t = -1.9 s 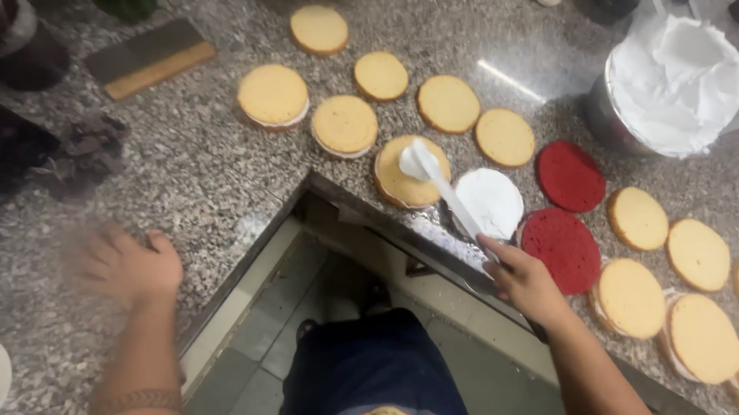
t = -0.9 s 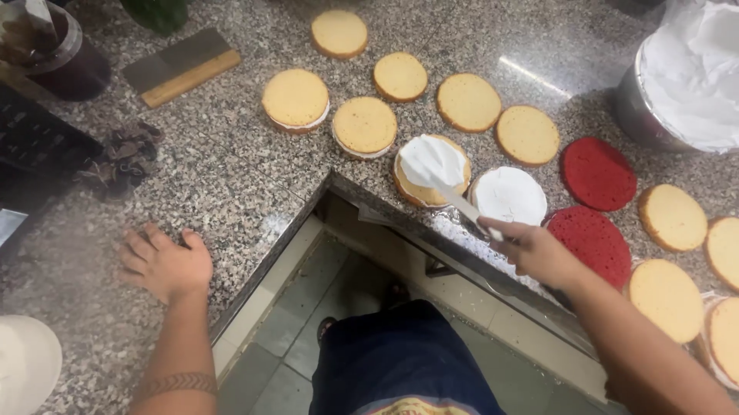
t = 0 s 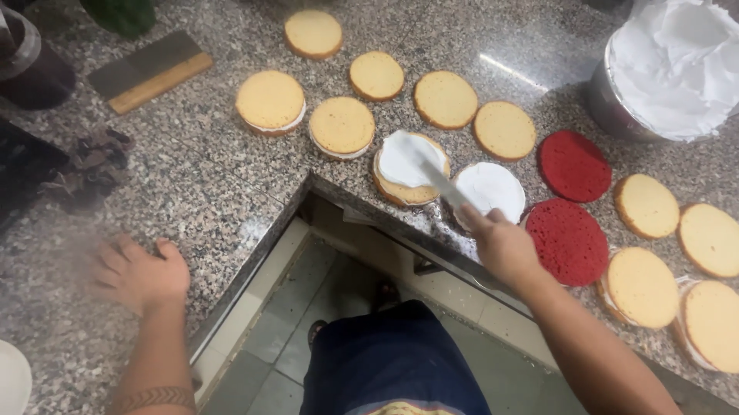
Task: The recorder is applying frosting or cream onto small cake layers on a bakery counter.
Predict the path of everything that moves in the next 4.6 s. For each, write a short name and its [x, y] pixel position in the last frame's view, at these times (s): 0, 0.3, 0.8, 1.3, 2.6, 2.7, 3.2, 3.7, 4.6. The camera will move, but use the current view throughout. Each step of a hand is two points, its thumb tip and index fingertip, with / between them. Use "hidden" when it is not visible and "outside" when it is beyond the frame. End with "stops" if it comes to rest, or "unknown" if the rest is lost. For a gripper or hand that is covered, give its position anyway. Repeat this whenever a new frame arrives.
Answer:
metal icing spatula with black handle: [458, 202] [453, 207] [474, 209] [443, 218] [449, 229] [460, 207] [459, 198] [401, 226] [319, 273]
left hand: [161, 242]/[115, 232] [160, 242]/[115, 233] [160, 242]/[115, 235] [160, 244]/[110, 234] [158, 239]/[110, 231] [158, 240]/[110, 232] [156, 241]/[107, 233] [161, 263]/[128, 243] [158, 268]/[126, 253]
right hand: [476, 236]/[463, 209] [471, 234]/[458, 208] [489, 240]/[475, 214] [464, 245]/[451, 220] [464, 251]/[452, 228] [474, 242]/[463, 219] [468, 229]/[465, 202] [428, 274]/[412, 243] [339, 295]/[330, 279]

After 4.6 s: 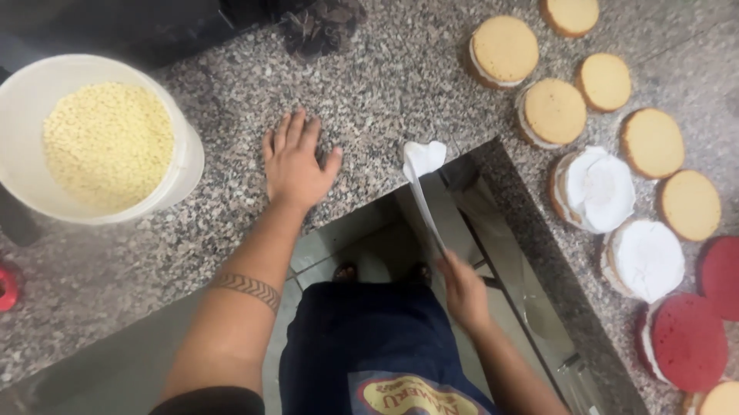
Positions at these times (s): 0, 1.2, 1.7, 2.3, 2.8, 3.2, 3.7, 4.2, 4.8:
metal icing spatula with black handle: [438, 239] [473, 225] [434, 285] [566, 206] [470, 215] [429, 251] [440, 245] [415, 173] [475, 236]
right hand: [444, 268]/[444, 250] [476, 242]/[485, 222] [459, 303]/[453, 291] [561, 238]/[546, 237] [480, 241]/[480, 227] [458, 274]/[454, 250] [446, 283]/[447, 260] [421, 202]/[411, 209] [487, 265]/[489, 288]

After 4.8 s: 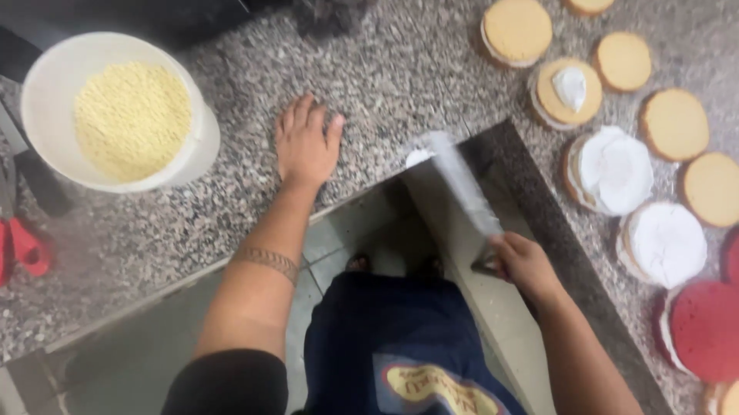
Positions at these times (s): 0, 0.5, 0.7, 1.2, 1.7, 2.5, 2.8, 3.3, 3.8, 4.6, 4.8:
metal icing spatula with black handle: [484, 217] [579, 192] [620, 181] outside outside outside outside outside [655, 280] [643, 281] [657, 255]
left hand: [339, 124]/[324, 112] [339, 120]/[324, 106] [338, 119]/[323, 106] [359, 109]/[322, 92] [358, 108]/[323, 92] [354, 115]/[326, 97] [352, 118]/[327, 97] [345, 116]/[320, 96] [359, 115]/[325, 94] stops

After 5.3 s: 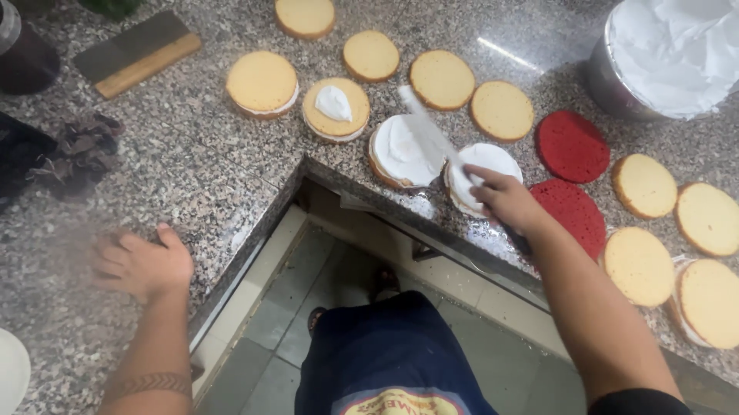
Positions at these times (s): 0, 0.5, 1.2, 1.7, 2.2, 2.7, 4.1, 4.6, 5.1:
metal icing spatula with black handle: [462, 168] [446, 191] [461, 237] [528, 257] [556, 274] [543, 311] [713, 91] [623, 117] [474, 165]
left hand: [166, 229]/[118, 235] [166, 228]/[120, 235] [169, 227]/[124, 240] [165, 231]/[114, 244] [156, 243]/[116, 252] [154, 254]/[110, 255] unknown
right hand: [476, 198]/[469, 175] [466, 227]/[458, 198] [473, 266]/[467, 239] [533, 287]/[530, 261] [562, 311]/[559, 282] [553, 354]/[546, 325] [721, 117]/[721, 96] [632, 133]/[619, 121] [490, 188]/[478, 172]

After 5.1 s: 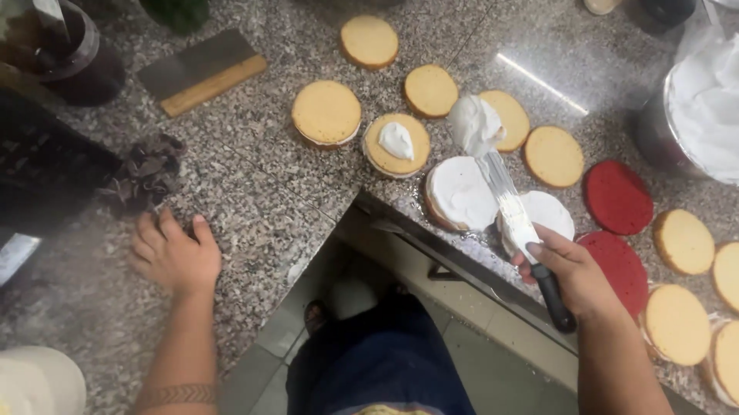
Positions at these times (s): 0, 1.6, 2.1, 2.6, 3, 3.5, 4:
metal icing spatula with black handle: [518, 222] [637, 299] [719, 207] [715, 160] [588, 151] [447, 188] [439, 205]
left hand: [199, 219]/[165, 212] [157, 238]/[137, 228] unknown
right hand: [535, 250]/[521, 229] [637, 337]/[637, 313] [727, 234]/[721, 210] [723, 176]/[713, 161] [605, 189]/[600, 164] [471, 229]/[457, 203] [455, 227]/[447, 209]

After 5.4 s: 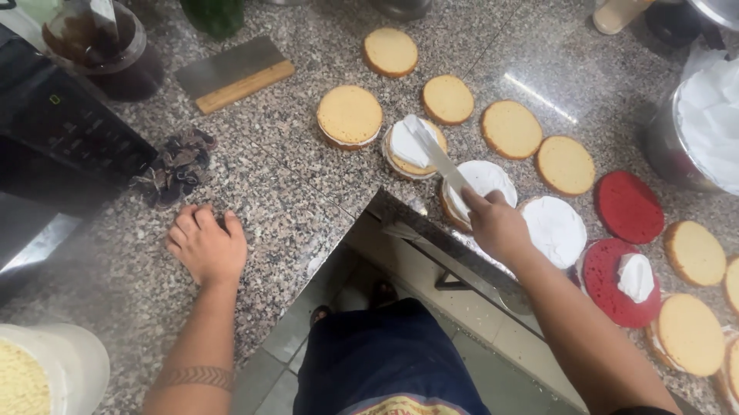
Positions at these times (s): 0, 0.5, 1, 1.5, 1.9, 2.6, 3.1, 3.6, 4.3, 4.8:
metal icing spatula with black handle: [460, 184] [444, 202] [460, 198] [466, 235] [446, 208] [408, 243] [338, 264] [288, 254] [400, 271] [365, 329]
left hand: [229, 214]/[208, 211] [231, 216]/[209, 213] [230, 218]/[208, 214] [229, 218]/[207, 214] [231, 220]/[208, 216] [238, 242]/[218, 230] [185, 337]/[153, 330] [193, 333]/[157, 330] stops
right hand: [469, 217]/[462, 193] [458, 232]/[449, 209] [468, 231]/[464, 209] [458, 251]/[456, 226] [453, 240]/[447, 213] [419, 278]/[414, 250] [355, 291]/[347, 269] [314, 275]/[311, 285] [412, 289]/[409, 276] [383, 335]/[375, 332]

